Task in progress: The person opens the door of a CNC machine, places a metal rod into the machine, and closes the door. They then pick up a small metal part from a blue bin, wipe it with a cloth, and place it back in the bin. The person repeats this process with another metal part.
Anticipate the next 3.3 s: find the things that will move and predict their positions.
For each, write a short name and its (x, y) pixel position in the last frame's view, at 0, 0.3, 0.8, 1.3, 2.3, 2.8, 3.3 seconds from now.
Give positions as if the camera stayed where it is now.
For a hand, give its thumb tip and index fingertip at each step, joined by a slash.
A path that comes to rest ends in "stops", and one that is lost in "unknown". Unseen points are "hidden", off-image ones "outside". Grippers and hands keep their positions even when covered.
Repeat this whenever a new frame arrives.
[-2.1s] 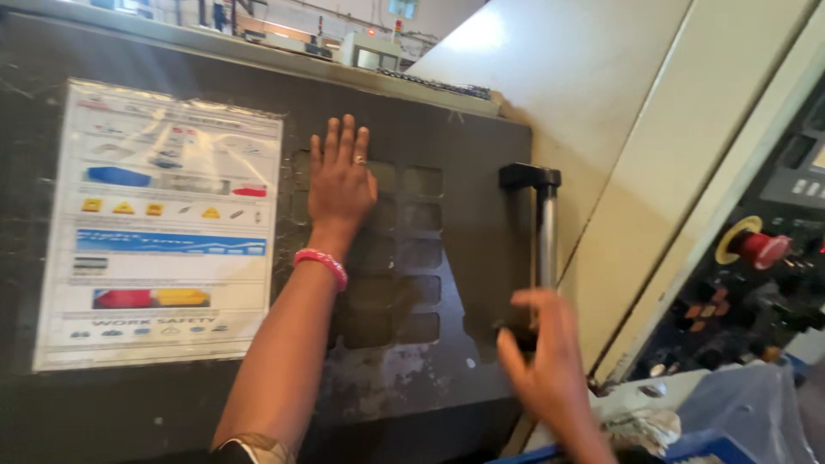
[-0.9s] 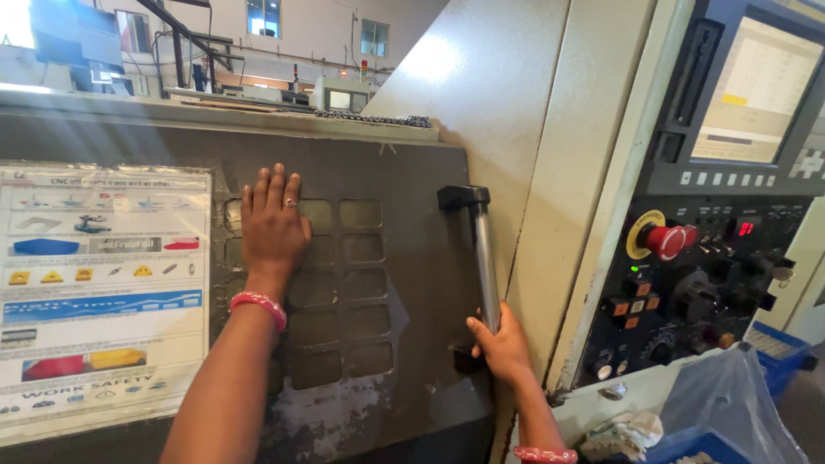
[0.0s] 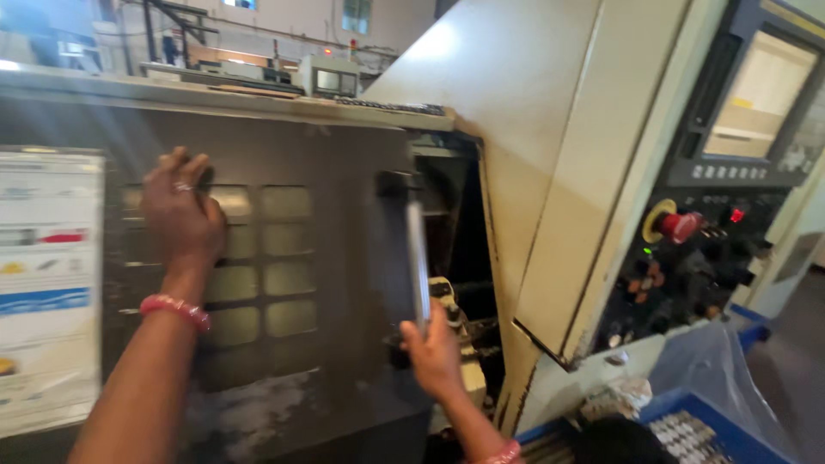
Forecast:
dark sliding machine door: (181, 290) (174, 286) (165, 259) (147, 288) outside outside hidden
machined steel rod: hidden hidden hidden hidden (264, 283) (256, 303) (256, 353)
left hand: (210, 195)/(206, 156) (342, 246)/(322, 226) (319, 270)/(307, 260) (273, 274)/(262, 265) (128, 320)/(111, 265) (248, 301)/(241, 303) (259, 344)/(252, 341)
right hand: (404, 321)/(423, 298) (425, 352)/(434, 328) (596, 338)/(604, 334) (618, 333)/(628, 332) unknown

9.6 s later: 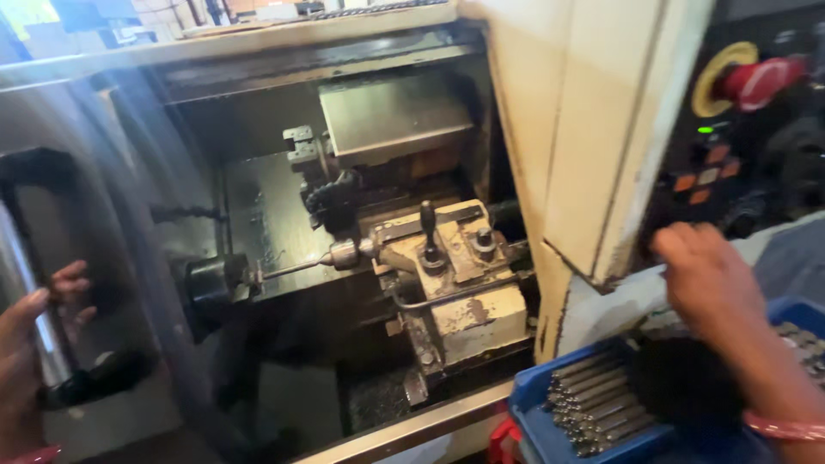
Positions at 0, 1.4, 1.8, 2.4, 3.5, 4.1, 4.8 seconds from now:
dark sliding machine door: (77, 296) (279, 365) (291, 388) (314, 428) stops
left hand: (49, 278)/(81, 266) (361, 277)/(346, 274) unknown
right hand: (671, 263)/(665, 253) outside outside outside outside outside outside

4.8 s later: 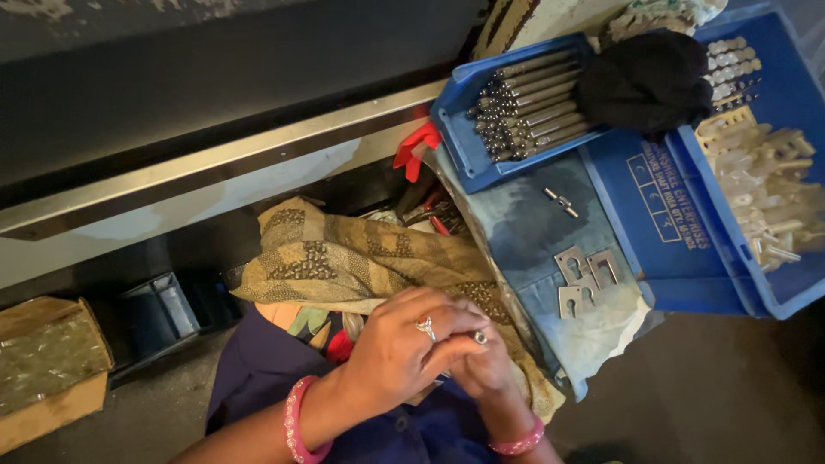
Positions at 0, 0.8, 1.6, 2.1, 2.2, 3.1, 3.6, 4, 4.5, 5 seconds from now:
machined steel rod: (474, 338) (502, 333) (587, 299) (579, 302) (573, 304) (464, 340) (461, 333) (450, 343) (449, 333) (449, 360)
flat metal snap gauge: (575, 302) (575, 302) (575, 302) (575, 305) (565, 309) (428, 329) (417, 318) (413, 315) (422, 307) (454, 335)
left hand: (479, 349)/(475, 324) (458, 339)/(454, 314) (447, 318)/(458, 300) (469, 335)/(476, 322) (472, 331)/(479, 317) (450, 296)/(451, 326) (436, 295)/(454, 304) (452, 317)/(445, 317) (450, 307)/(445, 310) (453, 311)/(439, 330)
right hand: (470, 336)/(451, 317) (527, 346)/(533, 326) (549, 308)/(585, 306) (554, 308)/(568, 315) (546, 310)/(555, 320) (459, 343)/(464, 346) (460, 343)/(463, 355) (451, 351)/(446, 336) (452, 341)/(450, 333) (433, 368)/(441, 363)

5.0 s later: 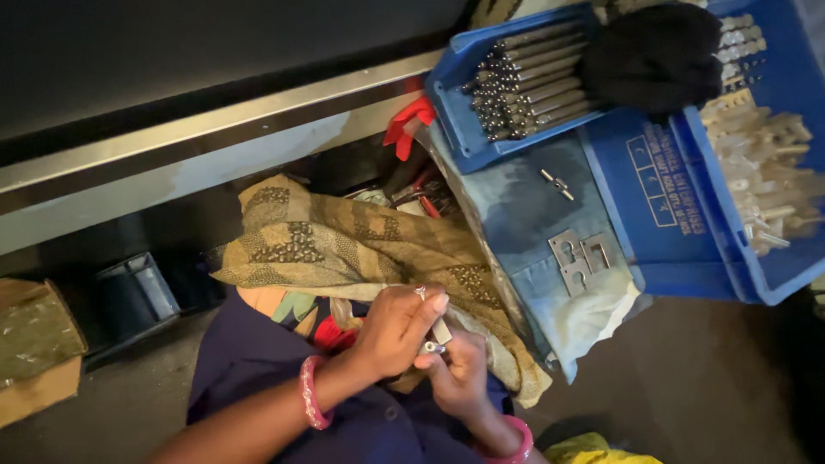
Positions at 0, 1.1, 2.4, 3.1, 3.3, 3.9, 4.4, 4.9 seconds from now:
machined steel rod: (434, 348) (615, 278) (419, 276) (436, 286) (464, 277) (505, 277) (505, 225) (501, 206)
flat metal snap gauge: (440, 330) hidden (397, 258) (391, 255) (391, 256) (406, 265) (471, 215) (483, 194)
left hand: (439, 299)/(424, 317) (450, 298)/(447, 275) (392, 230)/(403, 256) (388, 219)/(394, 248) (386, 220)/(392, 249) (408, 226)/(412, 252) (481, 172)/(481, 207) (491, 148)/(492, 187)
right hand: (417, 357)/(425, 350) (588, 275)/(602, 271) (431, 288)/(432, 271) (454, 306)/(457, 287) (484, 298)/(497, 284) (512, 275)/(513, 250) (505, 235)/(521, 233) (499, 210)/(511, 210)

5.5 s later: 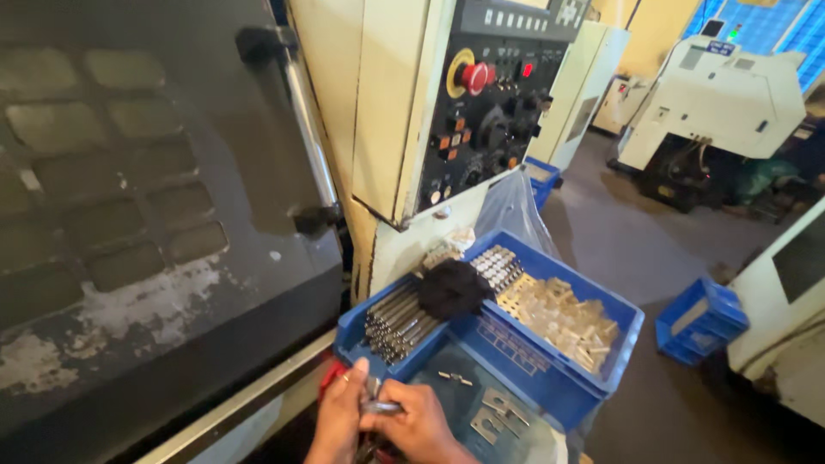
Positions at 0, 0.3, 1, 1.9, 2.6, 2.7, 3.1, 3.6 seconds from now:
machined steel rod: (383, 407) (371, 418) (369, 455) outside outside outside (416, 459) (464, 438)
flat metal snap gauge: (370, 393) (363, 417) (366, 449) outside outside outside outside (447, 443)
left hand: (356, 364)/(366, 385) (349, 385)/(368, 397) (364, 409)/(376, 423) (370, 437)/(389, 440) (361, 431)/(377, 439) (361, 430)/(377, 440) (364, 435)/(375, 453) (385, 463)/(379, 445)
right hand: (366, 417)/(386, 410) (372, 425)/(384, 418) (378, 453)/(388, 449) outside outside outside outside (458, 446)/(464, 449)

